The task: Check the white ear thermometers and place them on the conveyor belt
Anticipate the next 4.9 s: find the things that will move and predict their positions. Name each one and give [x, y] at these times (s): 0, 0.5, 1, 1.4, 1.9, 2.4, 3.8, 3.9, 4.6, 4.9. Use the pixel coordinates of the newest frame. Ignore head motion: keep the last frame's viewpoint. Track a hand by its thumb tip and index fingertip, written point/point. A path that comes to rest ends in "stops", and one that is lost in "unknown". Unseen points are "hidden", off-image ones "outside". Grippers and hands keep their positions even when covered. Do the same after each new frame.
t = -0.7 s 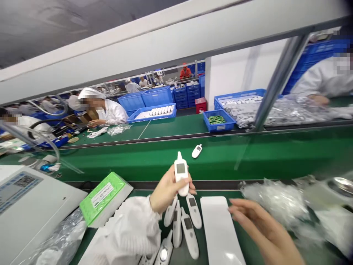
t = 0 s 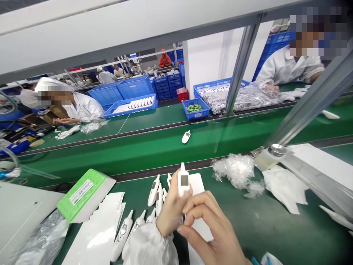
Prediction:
white ear thermometer: [184, 182] [162, 202] [175, 203] [176, 202] [175, 202] [180, 211] [184, 212] [183, 214] [177, 185] [154, 139]
left hand: [195, 190]/[184, 169] [185, 195]/[179, 181] [190, 203]/[183, 194] [191, 204]/[184, 194] [191, 203]/[184, 194] [207, 220]/[196, 198] [203, 216]/[199, 197] [198, 212]/[197, 195] [186, 183]/[185, 174] [159, 136]/[156, 135]
right hand: [188, 213]/[192, 221] [242, 162]/[247, 158] [202, 220]/[198, 215] [200, 218]/[197, 219] [196, 222]/[195, 225] [196, 210]/[196, 215] [197, 206]/[199, 193] [198, 201]/[197, 190] [214, 186]/[212, 182] [230, 195]/[228, 194]

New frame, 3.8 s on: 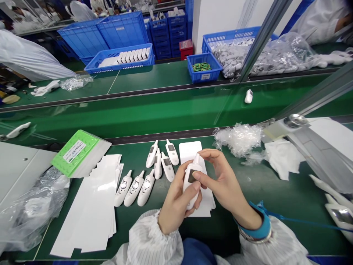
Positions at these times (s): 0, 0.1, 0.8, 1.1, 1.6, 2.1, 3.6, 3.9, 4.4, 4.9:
white ear thermometer: [192, 179] [192, 180] [183, 151] [148, 94] [261, 92] stops
white ear thermometer: [152, 155] [152, 155] [152, 155] [152, 155] [152, 155] [152, 153] [161, 162] [183, 166] [182, 164] [181, 163]
left hand: [203, 179]/[198, 162] [198, 175]/[197, 160] [185, 148]/[185, 140] [155, 97]/[152, 97] [155, 138]/[148, 141] [160, 152]/[156, 155] [175, 163]/[171, 159] [193, 169]/[188, 162] [192, 168]/[188, 159] [193, 166]/[189, 162]
right hand: [196, 170]/[200, 159] [198, 165]/[198, 155] [216, 152]/[213, 149] [229, 161]/[225, 161] [222, 163]/[218, 164] [207, 167]/[202, 165] [228, 152]/[224, 149] [201, 168]/[198, 167] [200, 166]/[199, 169] [196, 171]/[196, 175]

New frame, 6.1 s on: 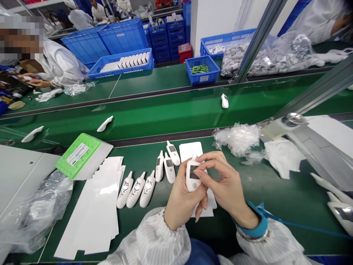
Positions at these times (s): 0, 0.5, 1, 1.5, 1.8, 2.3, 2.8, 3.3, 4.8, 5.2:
white ear thermometer: [193, 174] [195, 173] [196, 177] [202, 177] [205, 171] [178, 109] [178, 98] stops
white ear thermometer: [105, 124] [105, 124] [105, 124] [105, 124] [105, 124] [105, 124] [141, 122] [171, 121] [213, 166] [206, 167]
left hand: [210, 184]/[199, 163] [213, 184]/[201, 166] [203, 175]/[202, 160] [207, 179]/[205, 157] [196, 160]/[201, 154] [178, 106]/[179, 109] [161, 108]/[156, 105] [166, 130]/[163, 126] [209, 172]/[181, 145] [208, 174]/[173, 146]
right hand: [198, 169]/[199, 175] [198, 168]/[200, 174] [202, 162]/[205, 157] [195, 162]/[194, 163] [201, 160]/[192, 158] [215, 153]/[208, 159] [212, 155]/[206, 162] [205, 152]/[200, 152] [202, 160]/[203, 160] [203, 166]/[201, 169]

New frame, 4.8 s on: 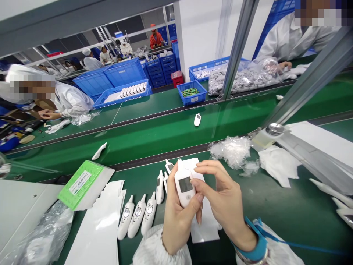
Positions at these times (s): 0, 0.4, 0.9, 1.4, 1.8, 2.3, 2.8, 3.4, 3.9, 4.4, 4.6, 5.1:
white ear thermometer: [185, 185] [185, 185] [186, 186] [185, 186] [177, 171] [172, 176] [133, 141] [141, 137] [143, 169] [138, 179] [141, 185] [162, 194]
white ear thermometer: [99, 152] [99, 152] [99, 152] [99, 152] [99, 152] [99, 152] [99, 152] [145, 139] [149, 165] [146, 175] stops
white wiping cloth: [280, 164] [280, 164] [280, 164] [280, 164] [280, 164] [280, 164] [277, 162] [294, 147] [275, 130] [274, 128] [275, 130] [276, 141]
left hand: [202, 188]/[178, 164] [201, 191]/[170, 166] [200, 188]/[168, 166] [200, 190]/[178, 164] [193, 175]/[175, 155] [193, 181]/[178, 159] [146, 144]/[142, 143] [148, 138]/[145, 138] [147, 170]/[144, 172] [149, 179]/[145, 172] [158, 187]/[153, 190] [196, 197]/[181, 174]
right hand: [195, 177]/[195, 177] [196, 183]/[192, 187] [196, 182]/[192, 184] [195, 177]/[196, 181] [198, 196]/[196, 202] [240, 142]/[238, 141] [282, 156]/[286, 161] [321, 133]/[326, 137] [270, 127]/[273, 125] [276, 125]/[271, 125] [272, 126]/[271, 127] [271, 130]/[265, 131]

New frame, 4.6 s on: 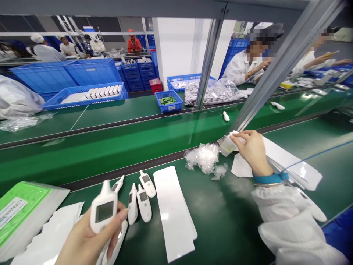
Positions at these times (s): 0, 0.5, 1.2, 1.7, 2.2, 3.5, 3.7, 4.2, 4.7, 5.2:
white ear thermometer: [104, 210] [137, 213] [169, 203] [163, 211] [154, 226] [160, 225] [160, 225] [162, 224] [163, 242] [164, 240]
white wiping cloth: [236, 139] [237, 148] [194, 184] [206, 166] [250, 157] [239, 162] stops
left hand: [128, 207]/[123, 212] [170, 212]/[156, 188] [185, 219]/[177, 191] [187, 216]/[171, 188] [184, 224]/[168, 194] [179, 223]/[170, 212] [179, 223]/[170, 212] [186, 224]/[174, 207] [199, 244]/[185, 210] [195, 241]/[185, 212]
right hand: [233, 136]/[233, 136] [232, 140]/[228, 141] [178, 200]/[174, 202] [209, 173]/[205, 169] [248, 160]/[246, 147] [192, 235]/[192, 241] [192, 244]/[191, 248] outside [178, 226]/[179, 234] [178, 223]/[179, 233]

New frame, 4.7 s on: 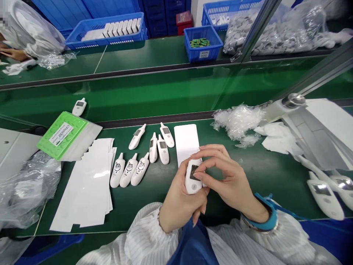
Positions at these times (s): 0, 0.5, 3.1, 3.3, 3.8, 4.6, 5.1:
white ear thermometer: [194, 175] [193, 174] [161, 79] stops
white ear thermometer: [79, 107] [79, 107] [125, 89] [157, 111] [184, 147] [171, 145] [180, 160]
left hand: [214, 188]/[203, 161] [210, 185]/[202, 163] [137, 88]/[137, 91] [169, 114]/[159, 108] [191, 151]/[181, 132] [187, 150]/[175, 136] [190, 165]/[182, 152]

